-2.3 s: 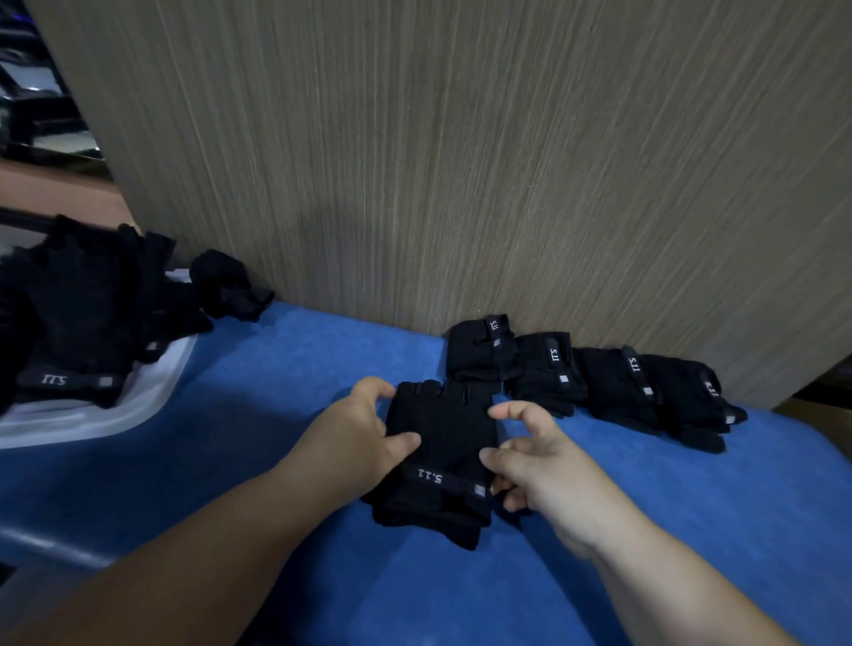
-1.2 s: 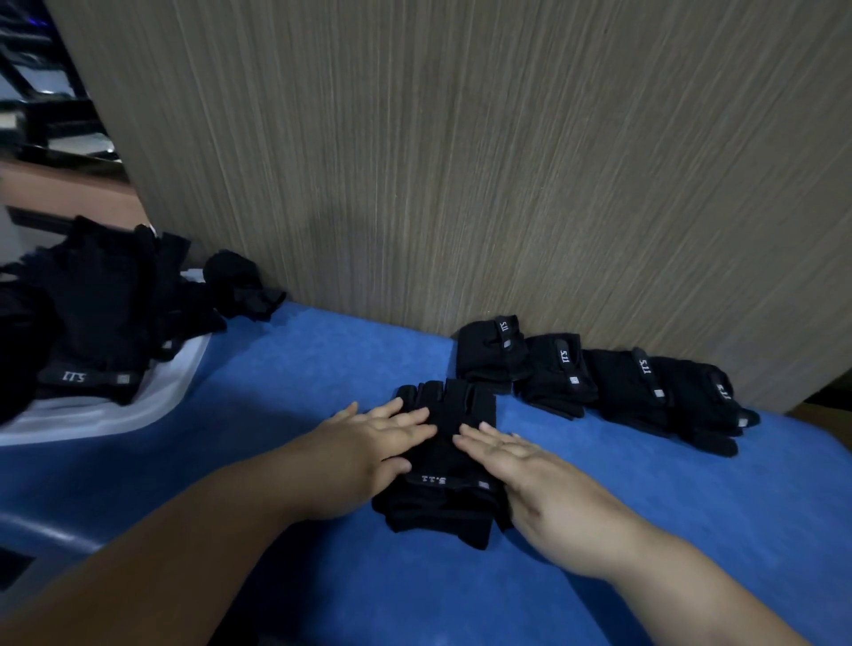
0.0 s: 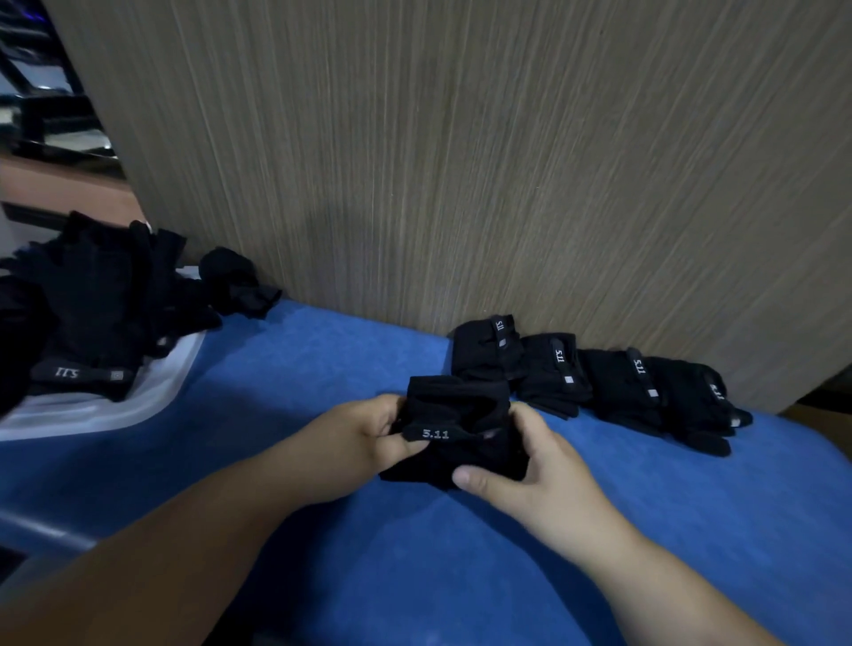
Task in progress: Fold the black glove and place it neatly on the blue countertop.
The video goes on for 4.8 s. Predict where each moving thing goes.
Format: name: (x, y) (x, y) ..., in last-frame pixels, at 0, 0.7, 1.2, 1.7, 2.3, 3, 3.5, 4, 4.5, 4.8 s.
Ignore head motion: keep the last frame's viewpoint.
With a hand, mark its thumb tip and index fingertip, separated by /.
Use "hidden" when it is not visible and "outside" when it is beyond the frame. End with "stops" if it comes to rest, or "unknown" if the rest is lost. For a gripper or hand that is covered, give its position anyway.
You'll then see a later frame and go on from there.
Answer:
pair of black fingerless gloves: (453, 433) (450, 441) (452, 462) (453, 466) (449, 487) (458, 425) (513, 366) (544, 330) (536, 344) (530, 351)
left hand: (433, 443)/(439, 428) (419, 422)/(430, 378) (429, 415)/(427, 415) (441, 414)/(431, 389) (453, 430)/(396, 399) (474, 392)/(439, 394) (499, 336)/(505, 331) (528, 318)/(525, 298) (525, 339)/(536, 305) (520, 345)/(520, 322)
right hand: (451, 477)/(470, 423) (476, 435)/(488, 394) (482, 432)/(488, 436) (476, 424)/(475, 390) (468, 464)/(492, 465) (472, 434)/(500, 425) (521, 372)/(561, 340) (551, 327)/(561, 316) (542, 345)/(545, 314) (541, 346)/(541, 327)

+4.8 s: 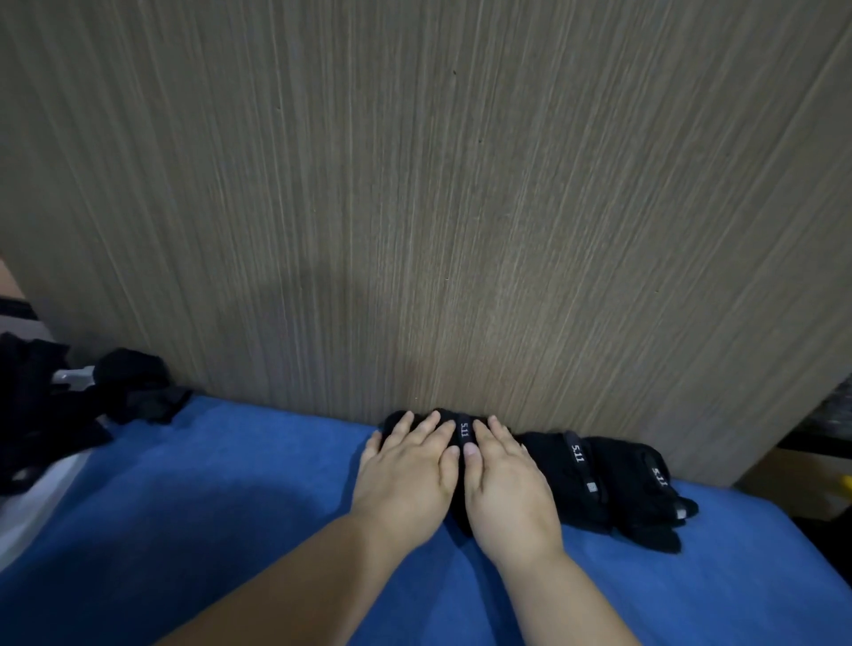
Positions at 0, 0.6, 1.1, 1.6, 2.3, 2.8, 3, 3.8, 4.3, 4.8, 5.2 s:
black fingerless glove: (140, 386) (140, 386) (140, 386) (133, 391) (192, 475) (299, 551) (312, 570) (321, 559) (323, 548) (309, 541) (322, 548)
left hand: (449, 441)/(452, 410) (389, 444)/(378, 411) (86, 489)/(85, 485) (41, 496)/(39, 452) (126, 469)/(127, 444) (277, 541)/(281, 498) (299, 575)/(302, 540) (289, 542)/(266, 545) (290, 550)/(285, 520) (283, 543)/(259, 534) (298, 565)/(261, 558)
right hand: (471, 440)/(475, 414) (461, 417)/(467, 389) (211, 464)/(212, 444) (129, 416)/(154, 372) (221, 499)/(216, 487) (304, 579)/(310, 564) (301, 563)/(319, 579) (310, 591)/(340, 573) (346, 541)/(368, 550) (295, 604)/(333, 573) (356, 552)/(368, 558)

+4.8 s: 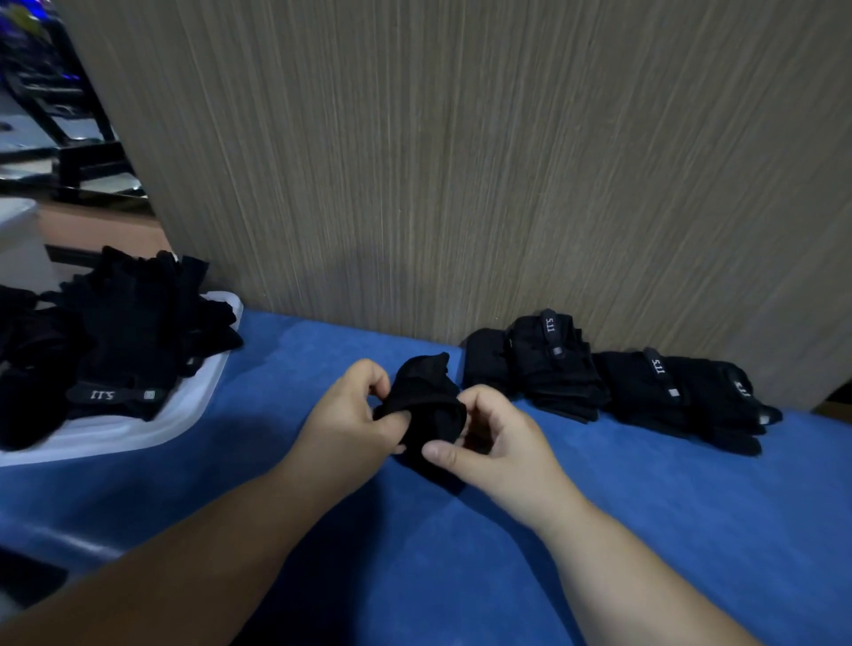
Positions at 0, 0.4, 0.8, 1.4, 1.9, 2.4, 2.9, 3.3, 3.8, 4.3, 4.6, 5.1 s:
black fingerless glove: (426, 413) (437, 420) (403, 424) (393, 413) (400, 430) (403, 451) (414, 458) (407, 454) (404, 469) (524, 513) (588, 515) (526, 512)
left hand: (407, 411)/(389, 401) (431, 415)/(393, 418) (402, 404)/(387, 417) (379, 403)/(392, 370) (387, 401)/(389, 375) (390, 422)/(389, 340) (417, 438)/(425, 400) (417, 459)/(415, 400) (416, 483)/(406, 409) (522, 519)/(511, 441) (589, 527)/(559, 441) (462, 462)/(440, 400)
right hand: (422, 454)/(452, 432) (463, 427)/(478, 426) (470, 448)/(447, 438) (459, 402)/(460, 387) (441, 425)/(450, 387) (444, 426)/(436, 403) (453, 431)/(451, 393) (430, 452)/(441, 394) (432, 463)/(449, 404) (535, 507)/(555, 435) (635, 532)/(611, 438) (509, 453)/(504, 439)

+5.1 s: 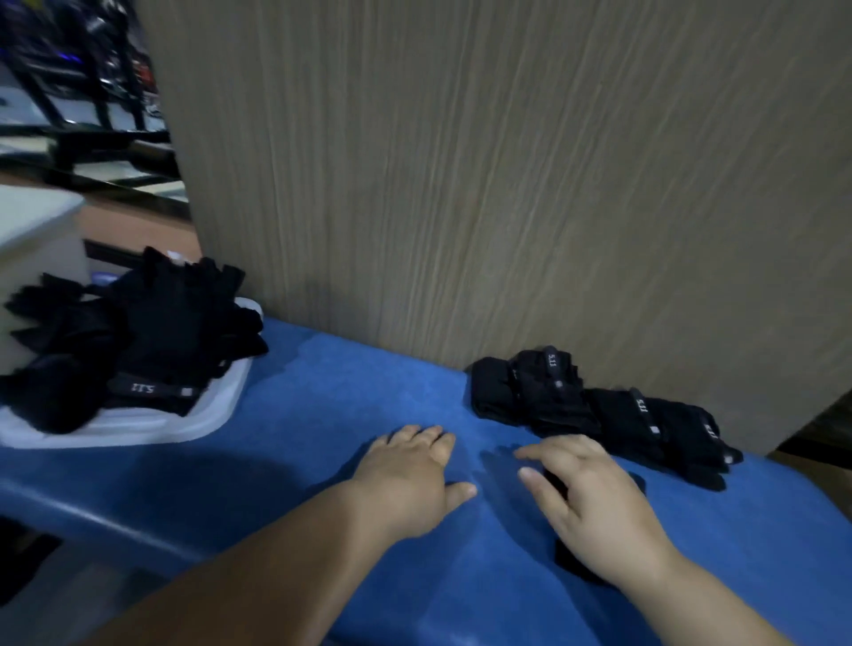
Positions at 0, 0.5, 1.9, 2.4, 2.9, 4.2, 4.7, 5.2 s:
black fingerless glove: (166, 336) (166, 336) (246, 349) (446, 430) (503, 467) (462, 483) (466, 486) (481, 505)
left hand: (472, 476)/(451, 419) (208, 364)/(204, 358) (239, 341)/(241, 333) (462, 413)/(448, 400) (501, 437)/(501, 441) (443, 448)/(424, 425) (467, 478)/(452, 431) (467, 481)/(472, 473)
right hand: (521, 469)/(512, 458) (295, 398)/(290, 406) (254, 332)/(264, 350) (463, 392)/(456, 373) (542, 445)/(557, 427) (468, 512)/(463, 452) (467, 500)/(461, 460) (484, 473)/(471, 451)

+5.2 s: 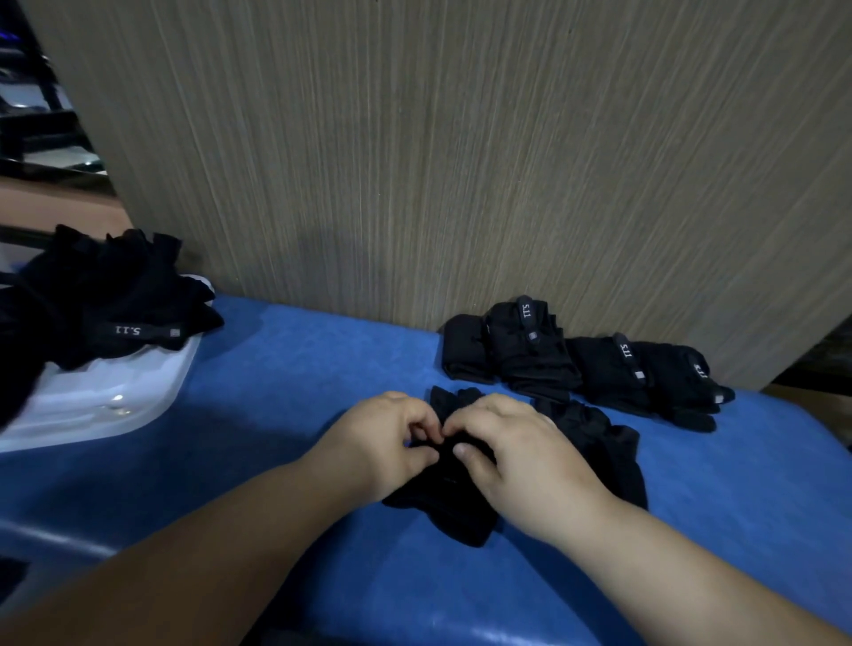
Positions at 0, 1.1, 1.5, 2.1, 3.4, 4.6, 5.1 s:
black fingerless glove: (599, 450) (592, 474) (596, 474) (515, 438) (486, 439) stops
black fingerless glove: (450, 473) (494, 452) (498, 455) (465, 486) (470, 507) (481, 506) (495, 494)
left hand: (436, 448)/(440, 440) (479, 447)/(500, 437) (492, 448)/(508, 439) (462, 376)/(477, 426) (438, 418)/(442, 399) (438, 479)/(469, 444) (456, 473)/(470, 459)
right hand: (450, 439)/(436, 417) (603, 469)/(644, 485) (596, 461)/(637, 474) (495, 416)/(510, 382) (513, 422)/(514, 402) (533, 483)/(500, 449) (533, 517)/(495, 455)

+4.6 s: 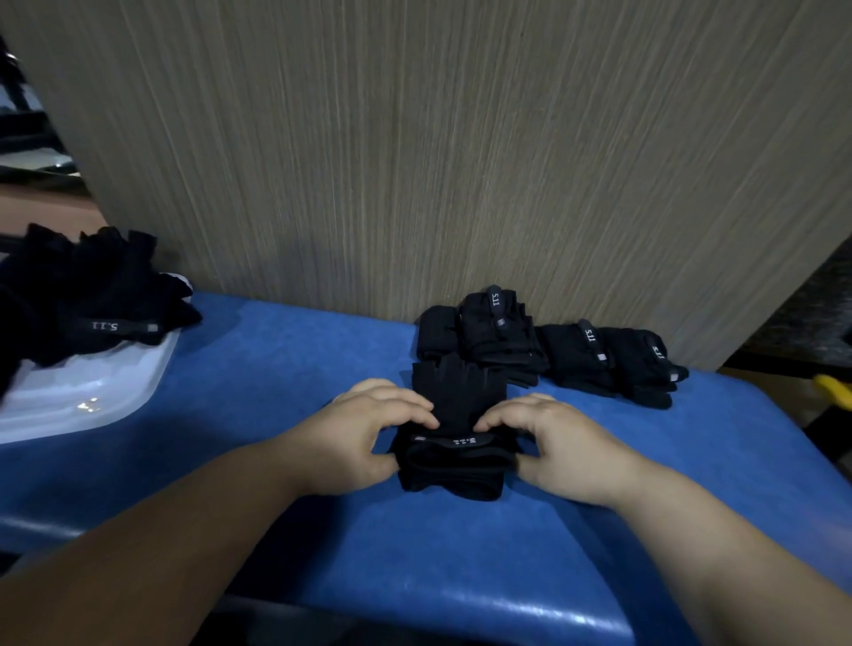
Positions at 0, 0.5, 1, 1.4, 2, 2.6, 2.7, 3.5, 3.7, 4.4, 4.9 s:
black fingerless glove: (457, 416) (456, 412) (456, 425) (465, 421) (454, 419) (448, 430) (445, 429) (456, 419) (466, 389) (591, 317) (559, 333)
black fingerless glove: (453, 482) (464, 469) (454, 491) (461, 439) (450, 447) (447, 458) (444, 457) (444, 448) (454, 421) (577, 343) (550, 354)
left hand: (410, 458)/(441, 425) (427, 450)/(441, 438) (417, 477)/(446, 434) (431, 418)/(434, 422) (421, 394)/(411, 355) (432, 416)/(438, 373) (423, 412)/(429, 373) (444, 402)/(420, 415) (450, 367)/(430, 373) (544, 306)/(523, 280) (536, 329)/(522, 299)
right hand: (501, 459)/(471, 429) (500, 489)/(465, 434) (498, 491)/(457, 433) (460, 463)/(464, 409) (462, 404)/(480, 391) (456, 422)/(456, 378) (459, 419)/(458, 376) (459, 410)/(466, 408) (471, 377)/(478, 372) (605, 308)/(630, 291) (579, 320)/(593, 318)

